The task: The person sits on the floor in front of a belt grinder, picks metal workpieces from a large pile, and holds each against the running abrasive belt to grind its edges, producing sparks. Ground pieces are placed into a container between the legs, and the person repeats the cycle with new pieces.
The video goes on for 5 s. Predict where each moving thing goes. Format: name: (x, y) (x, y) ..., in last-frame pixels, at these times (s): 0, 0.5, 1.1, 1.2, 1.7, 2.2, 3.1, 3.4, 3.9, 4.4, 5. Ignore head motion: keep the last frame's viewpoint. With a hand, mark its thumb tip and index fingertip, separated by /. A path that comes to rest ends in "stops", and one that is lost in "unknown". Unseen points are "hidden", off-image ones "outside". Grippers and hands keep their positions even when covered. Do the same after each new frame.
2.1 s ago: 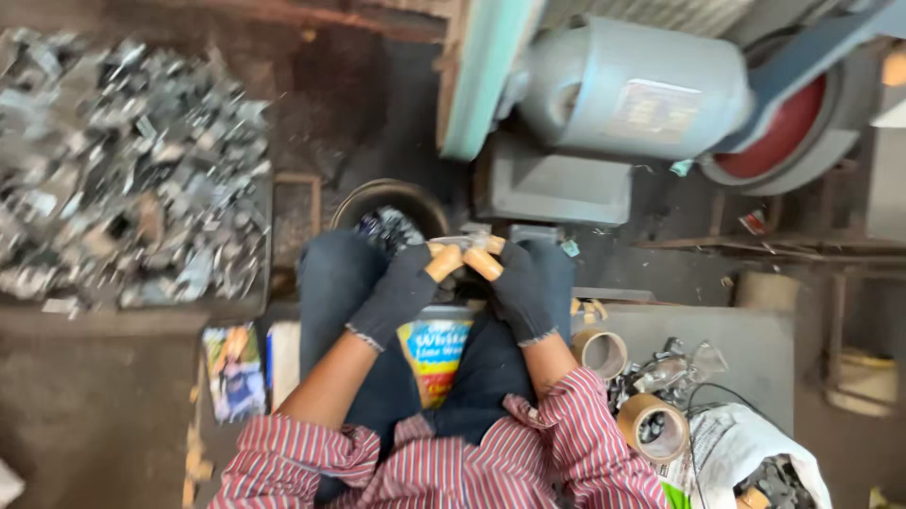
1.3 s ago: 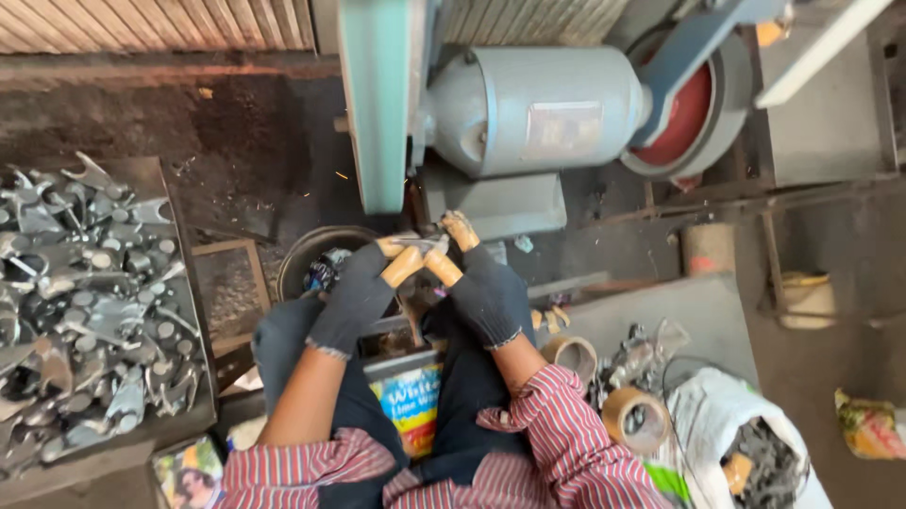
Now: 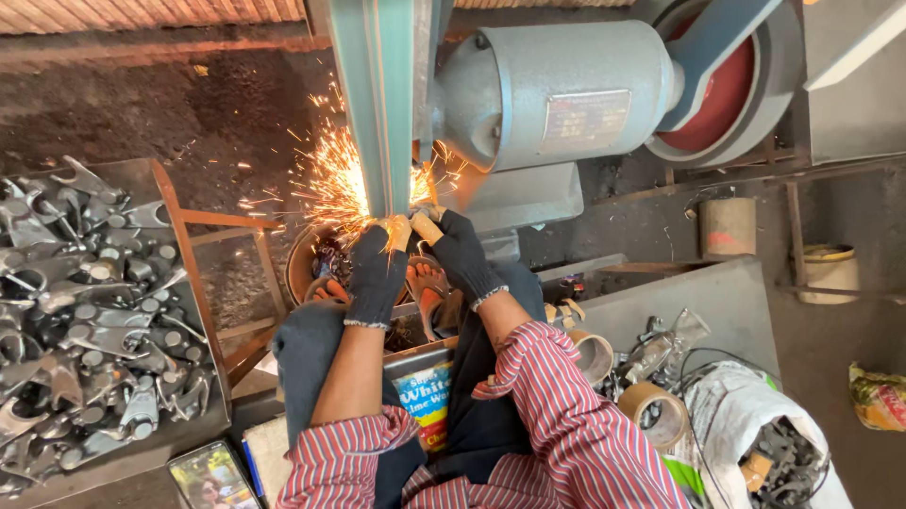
forked metal workpiece: (408, 216) (471, 367) (478, 452) (478, 445) (478, 469) (391, 337) hidden hidden hidden hidden hidden
forked metal workpiece: hidden hidden hidden hidden hidden hidden hidden hidden (417, 279) (412, 215) (413, 238)
left hand: (404, 225)/(404, 216) (458, 388)/(450, 371) (457, 481)/(470, 476) (456, 484)/(474, 476) (464, 505)/(472, 501) (403, 408)/(389, 375) (126, 140)/(108, 125) (194, 250)/(190, 240) (408, 294)/(412, 287) (411, 218)/(408, 222) (406, 248)/(412, 250)
right hand: (419, 217)/(409, 214) (474, 375)/(477, 325) (484, 463)/(476, 403) (484, 449)/(462, 409) (498, 500)/(474, 421) (412, 320)/(401, 305) (366, 357)/(370, 334) (366, 345)/(364, 312) (430, 284)/(412, 276) (419, 218)/(412, 224) (429, 249)/(424, 238)

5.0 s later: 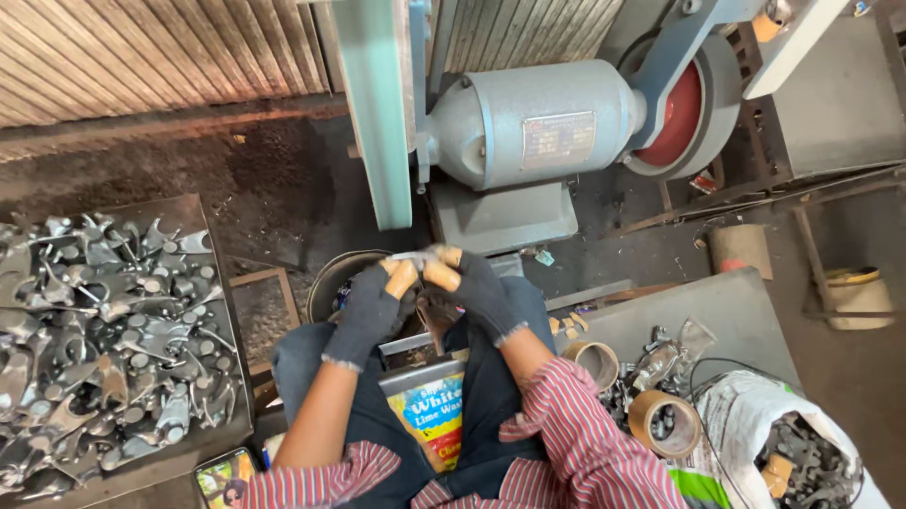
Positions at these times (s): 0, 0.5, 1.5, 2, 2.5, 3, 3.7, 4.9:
forked metal workpiece: (415, 260) (415, 239) hidden hidden hidden hidden hidden hidden
forked metal workpiece: hidden hidden hidden (414, 288) (410, 241) (425, 237) (401, 236) hidden
left hand: (408, 268)/(415, 273) (410, 241)/(403, 242) (187, 220)/(187, 229) (405, 299)/(412, 299) (405, 244)/(402, 244) (422, 252)/(426, 246) (396, 242)/(400, 245) (186, 289)/(168, 293)
right hand: (429, 268)/(424, 260) (419, 238)/(415, 246) (385, 361)/(384, 334) (429, 296)/(419, 293) (416, 242)/(412, 248) (435, 243)/(438, 236) (407, 235)/(399, 242) (381, 354)/(378, 324)

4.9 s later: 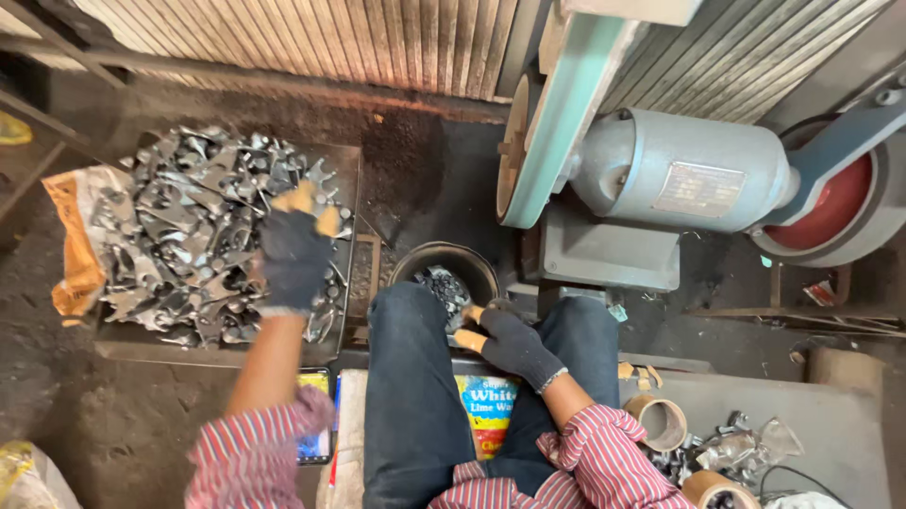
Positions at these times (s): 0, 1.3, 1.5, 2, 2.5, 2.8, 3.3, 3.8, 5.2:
left hand: (324, 227)/(309, 225) (525, 252)/(520, 250) (526, 268)/(529, 260) (513, 262)/(515, 266) (514, 256)/(511, 245) (539, 241)/(534, 237) (340, 444)/(311, 431) (335, 316)/(329, 313) (514, 249)/(508, 252)
right hand: (459, 339)/(464, 311) (535, 247)/(525, 249) (549, 279)/(553, 261) (531, 260)/(522, 254) (535, 247)/(525, 247) (541, 249)/(532, 247) (470, 347)/(472, 319) (462, 350)/(475, 336) (524, 247)/(516, 252)

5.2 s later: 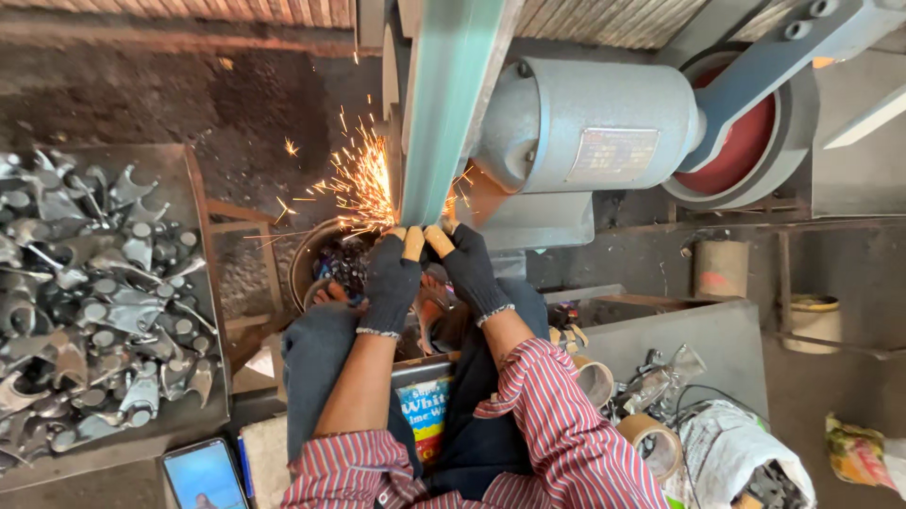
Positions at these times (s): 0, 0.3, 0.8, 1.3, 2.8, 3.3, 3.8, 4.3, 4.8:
forked metal workpiece: (422, 229) (433, 229) (424, 286) (413, 224) hidden hidden hidden hidden hidden
forked metal workpiece: hidden hidden hidden hidden hidden (428, 301) (418, 228) (435, 255) (421, 227)
left hand: (418, 231)/(412, 233) (429, 233)/(422, 233) (424, 297)/(420, 278) (405, 231)/(409, 228) (223, 301)/(203, 271) (420, 315)/(430, 310) (412, 235)/(407, 224) (434, 273)/(428, 245) (414, 246)/(415, 254)
right hand: (429, 228)/(422, 233) (442, 228)/(431, 228) (441, 273)/(436, 293) (418, 223)/(408, 228) (401, 335)/(400, 304) (448, 315)/(437, 301) (425, 228)/(416, 239) (458, 253)/(458, 230) (433, 238)/(424, 235)

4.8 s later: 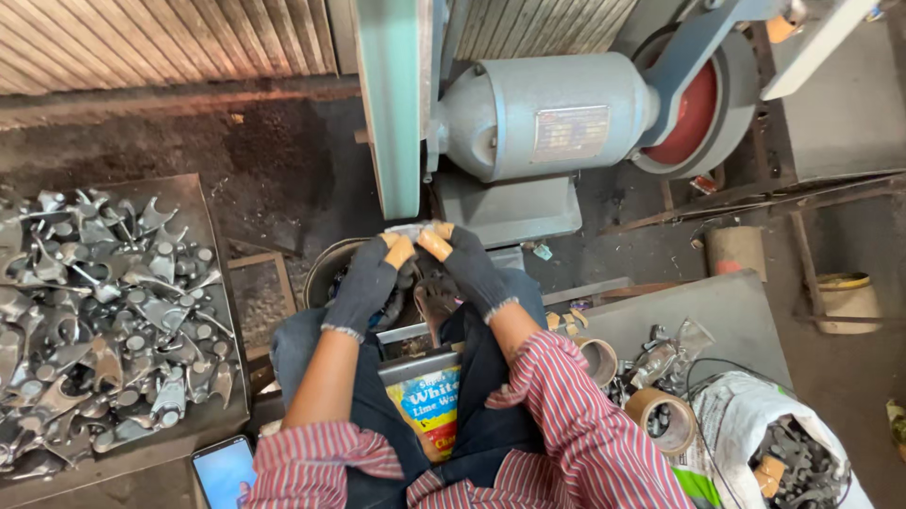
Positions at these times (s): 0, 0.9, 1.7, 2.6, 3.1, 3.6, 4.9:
forked metal workpiece: (412, 229) (431, 223) hidden hidden hidden hidden hidden
forked metal workpiece: hidden hidden hidden (419, 300) (403, 225) (421, 230) (418, 230)
left hand: (407, 246)/(411, 255) (424, 226)/(429, 225) (126, 336)/(98, 321) (412, 301)/(389, 267) (399, 241)/(406, 249) (417, 236)/(411, 239) (413, 238)/(408, 237)
right hand: (424, 237)/(417, 236) (437, 228)/(434, 225) (390, 354)/(390, 327) (438, 292)/(429, 284) (416, 231)/(406, 230) (426, 228)/(418, 237) (425, 229)/(418, 233)

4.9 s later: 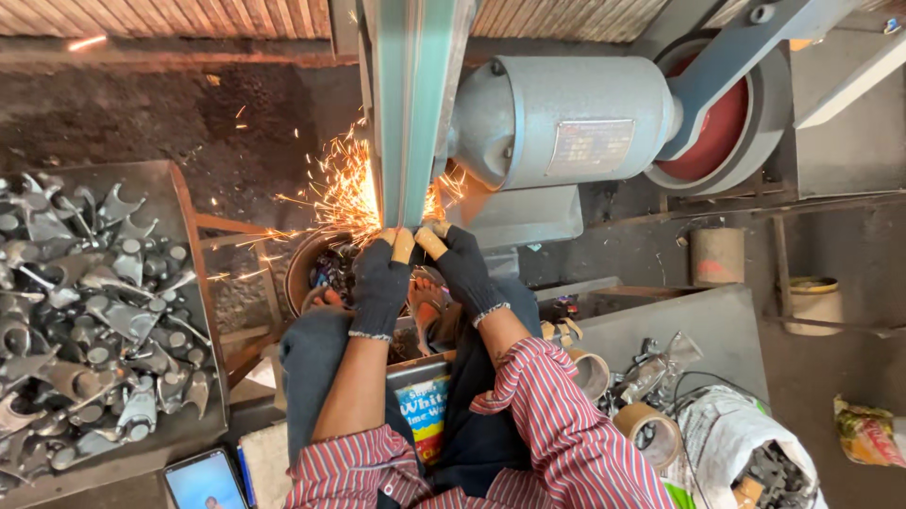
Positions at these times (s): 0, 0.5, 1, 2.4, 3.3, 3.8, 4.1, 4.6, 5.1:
forked metal workpiece: hidden hidden hidden (417, 312) (413, 229) (422, 288) (409, 225) (418, 227) (404, 238)
left hand: (406, 238)/(400, 236) (401, 254)/(382, 232) (122, 340)/(122, 334) (401, 322)/(382, 295) (406, 234)/(402, 231) (414, 291)/(408, 274) (399, 240)/(407, 245) (410, 244)/(403, 239) (413, 244)/(396, 231)
right hand: (420, 232)/(412, 234) (432, 249)/(440, 229) (371, 355)/(369, 321) (430, 316)/(415, 312) (420, 229)/(414, 238) (423, 271)/(418, 277) (416, 237)/(408, 236) (426, 226)/(415, 227) (425, 243)/(431, 221)

